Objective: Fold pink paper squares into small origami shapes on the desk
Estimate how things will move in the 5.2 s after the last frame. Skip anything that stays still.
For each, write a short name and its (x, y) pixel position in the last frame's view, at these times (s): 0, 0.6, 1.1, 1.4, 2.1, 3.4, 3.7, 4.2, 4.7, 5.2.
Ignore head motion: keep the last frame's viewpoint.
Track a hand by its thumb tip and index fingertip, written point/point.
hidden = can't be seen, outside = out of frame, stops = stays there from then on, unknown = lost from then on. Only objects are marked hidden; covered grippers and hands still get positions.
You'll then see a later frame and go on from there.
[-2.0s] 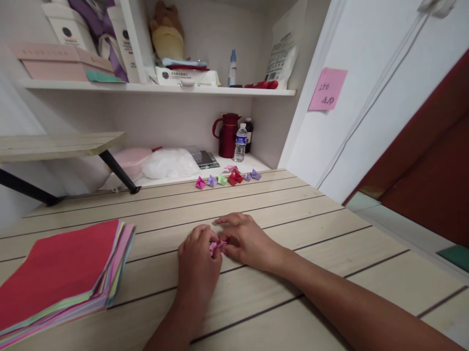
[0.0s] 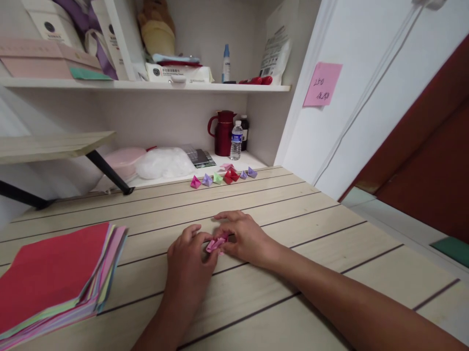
left hand: (211, 248)/(213, 241) (212, 246)/(218, 248) (204, 234)/(210, 235) (192, 251)/(212, 237) (200, 247)/(211, 247) (210, 249)/(216, 246) stops
right hand: (219, 248)/(215, 242) (221, 245)/(218, 245) (220, 241)/(221, 246) (219, 241)/(218, 244) (221, 242)/(217, 245) (233, 245)/(227, 246) (234, 246)/(223, 237) (228, 251)/(223, 245) (233, 260)/(220, 249) (230, 240)/(222, 245)

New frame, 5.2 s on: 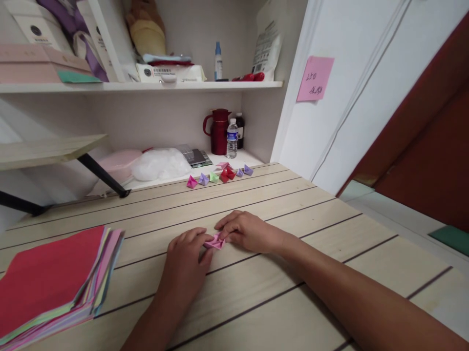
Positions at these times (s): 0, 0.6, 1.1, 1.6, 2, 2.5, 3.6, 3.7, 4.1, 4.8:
left hand: (208, 249)/(214, 242) (212, 242)/(214, 243) (211, 258)/(215, 243) (213, 258)/(216, 247) (212, 257)/(216, 245) (213, 258)/(217, 242) (209, 237)/(216, 237) (213, 239)/(218, 237) (215, 242)/(221, 240) (210, 241)/(216, 248)
right hand: (226, 239)/(218, 244) (225, 241)/(221, 245) (217, 242)/(217, 244) (217, 240)/(219, 247) (216, 246)/(217, 248) (231, 244)/(220, 238) (227, 242)/(219, 248) (227, 242)/(219, 248) (227, 243)/(220, 247) (231, 245)/(224, 250)

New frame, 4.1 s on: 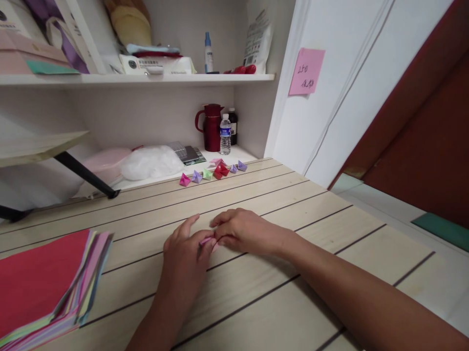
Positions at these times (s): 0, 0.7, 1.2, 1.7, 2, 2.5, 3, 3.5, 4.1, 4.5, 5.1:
pink origami piece: (210, 242) (212, 245) (209, 243) (203, 241) (198, 249) (198, 249) (198, 249) (198, 249) (198, 249) (192, 258) (197, 256)
left hand: (209, 240)/(215, 238) (203, 240)/(210, 246) (199, 241)/(207, 248) (200, 241)/(206, 241) (172, 221)/(177, 224) (166, 224)/(174, 235) stops
right hand: (221, 241)/(214, 245) (224, 243)/(217, 248) (224, 246)/(211, 241) (226, 239)/(208, 225) (223, 234)/(206, 222) (218, 236)/(200, 226) (216, 246)/(204, 229) (216, 250)/(210, 241) (211, 241)/(203, 238) (188, 296)/(193, 269) (197, 267)/(196, 270)

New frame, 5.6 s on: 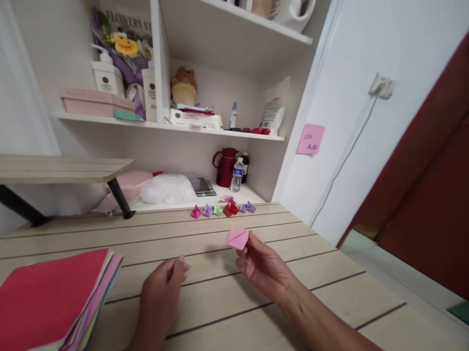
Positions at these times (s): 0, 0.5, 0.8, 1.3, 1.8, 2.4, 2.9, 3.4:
pink origami piece: (237, 238) (217, 229) (188, 203) (180, 213) (183, 210) stops
left hand: (187, 257)/(187, 270) (195, 264)/(197, 282) (194, 266)/(198, 284) (194, 269)/(200, 281) (194, 268)/(198, 283) (193, 266)/(197, 282) (194, 265)/(197, 282) (195, 262)/(195, 281)
right hand: (248, 234)/(249, 239) (222, 228)/(222, 234) (189, 207)/(188, 208) (180, 216)/(181, 216) (191, 200)/(188, 201) (185, 226)/(178, 223) (186, 226)/(181, 223) (200, 259)/(188, 253)

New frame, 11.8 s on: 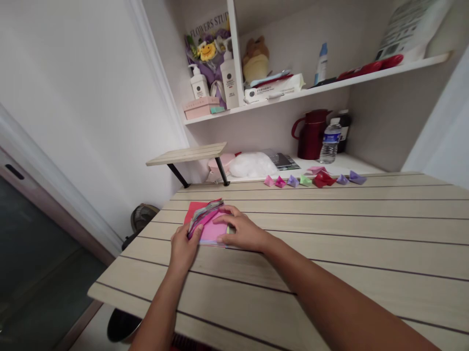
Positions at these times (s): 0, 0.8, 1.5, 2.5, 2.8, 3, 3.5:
left hand: (202, 226)/(202, 226) (200, 226)/(199, 224) (197, 225)/(198, 223) (197, 224)/(197, 223) (196, 224)/(195, 219) stops
right hand: (218, 242)/(213, 224) (218, 241)/(214, 231) (222, 226)/(217, 225) (230, 214)/(220, 214) (225, 220)/(218, 218) (222, 223)/(216, 211) (218, 223)/(216, 226)

